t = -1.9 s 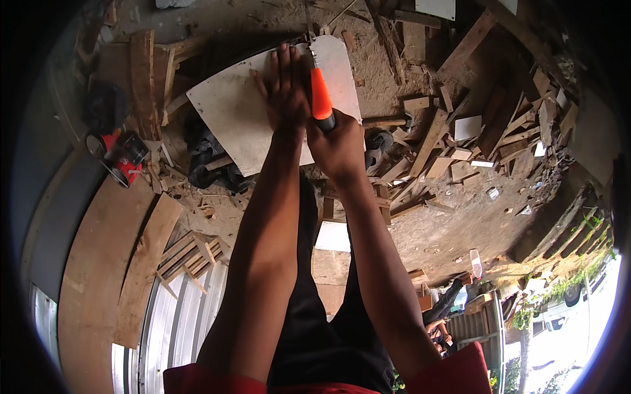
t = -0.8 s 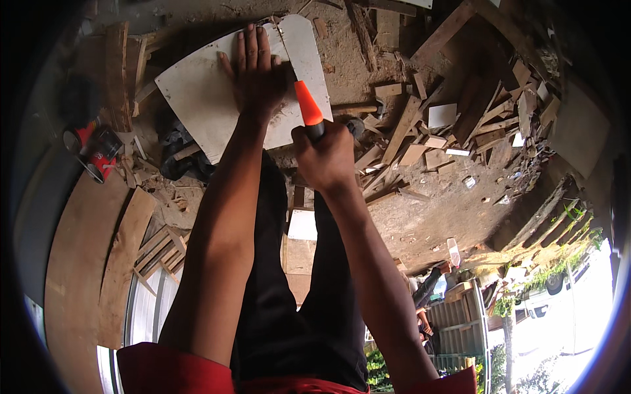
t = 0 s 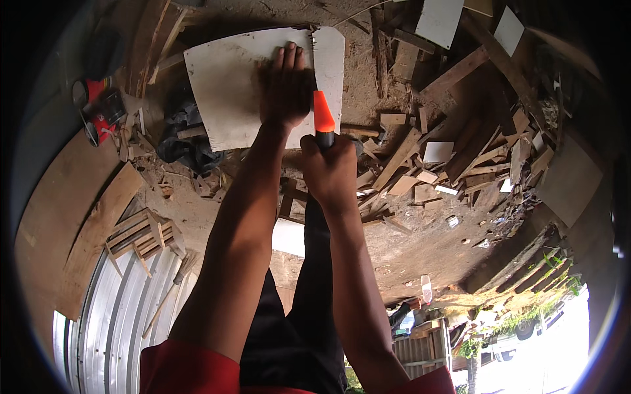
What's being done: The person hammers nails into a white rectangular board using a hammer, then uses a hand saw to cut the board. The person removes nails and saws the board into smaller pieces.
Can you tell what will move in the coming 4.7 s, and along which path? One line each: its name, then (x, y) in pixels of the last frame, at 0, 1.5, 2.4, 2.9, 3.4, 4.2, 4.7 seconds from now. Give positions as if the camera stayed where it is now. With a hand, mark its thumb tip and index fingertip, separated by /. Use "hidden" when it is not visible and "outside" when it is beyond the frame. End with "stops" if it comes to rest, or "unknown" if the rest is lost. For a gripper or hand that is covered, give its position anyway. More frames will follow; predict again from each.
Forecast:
hand saw with orange handle: (319, 98) (338, 172) (322, 151) (337, 140) (309, 145) (355, 165) (376, 120)
left hand: (308, 78)/(300, 51) (322, 84)/(313, 55) (313, 92)/(310, 65) (314, 96)/(306, 68) (309, 92)/(298, 63) (303, 91)/(295, 64) (299, 89)/(292, 62)
right hand: (309, 137)/(314, 156) (310, 242)/(308, 264) (302, 192)/(307, 217) (327, 191)/(328, 201) (305, 196)/(309, 196) (345, 202)/(348, 210) (364, 178)/(372, 173)

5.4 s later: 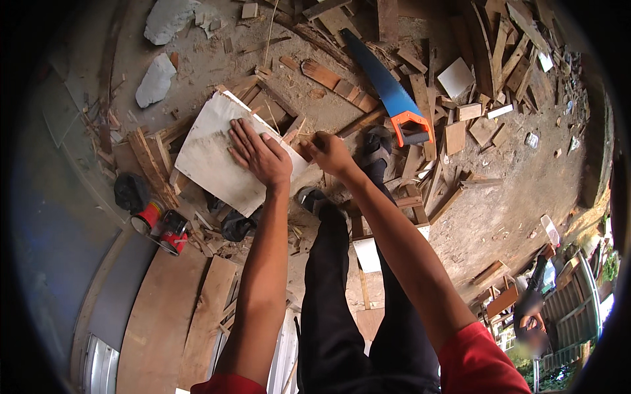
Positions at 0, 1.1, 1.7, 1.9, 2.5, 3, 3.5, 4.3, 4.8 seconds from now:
stained white board: (237, 153) (233, 152) (233, 142) (241, 134) (247, 160) (243, 153) (245, 153) (248, 166) (243, 161)
narrow white plywood strip with brown back: (336, 85) (336, 85) (321, 61) (325, 63) (303, 96) stops
thin curved brown veneer strip: (307, 144) (307, 144) (306, 143) (302, 137) (308, 154) (302, 154) (297, 158) (316, 167) (360, 95)
right hand: (303, 142)/(311, 147) (326, 104)/(336, 82) (329, 78)/(335, 55) (332, 63)/(334, 53) (315, 151)/(306, 131) (313, 160)/(306, 153) (319, 159)/(305, 151) (369, 155)/(363, 152) (310, 161)/(314, 149)

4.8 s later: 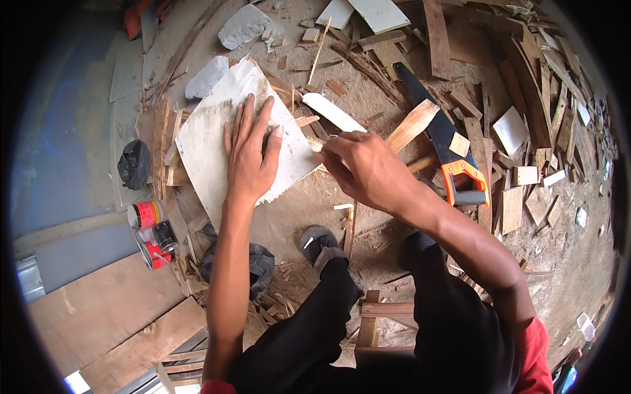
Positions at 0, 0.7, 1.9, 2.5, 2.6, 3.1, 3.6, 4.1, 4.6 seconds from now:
stained white board: (242, 140) (248, 128) (250, 125) (252, 127) (250, 132) (244, 138) (246, 140) (241, 145) (252, 142)
left hand: (279, 129)/(268, 100) (274, 135)/(264, 107) (275, 131)/(264, 106) (274, 128)/(266, 102) (273, 128)/(265, 100) (273, 129)/(265, 105) (188, 179)/(189, 182) (227, 201)/(239, 218) (236, 190)/(238, 202)
right hand: (328, 162)/(338, 151) (303, 130)/(311, 138) (311, 144)/(313, 143) (309, 137)/(315, 160) (323, 153)/(331, 180) (337, 167)/(341, 161) (310, 158)/(306, 164) (304, 94)/(310, 104) (473, 157)/(485, 143)

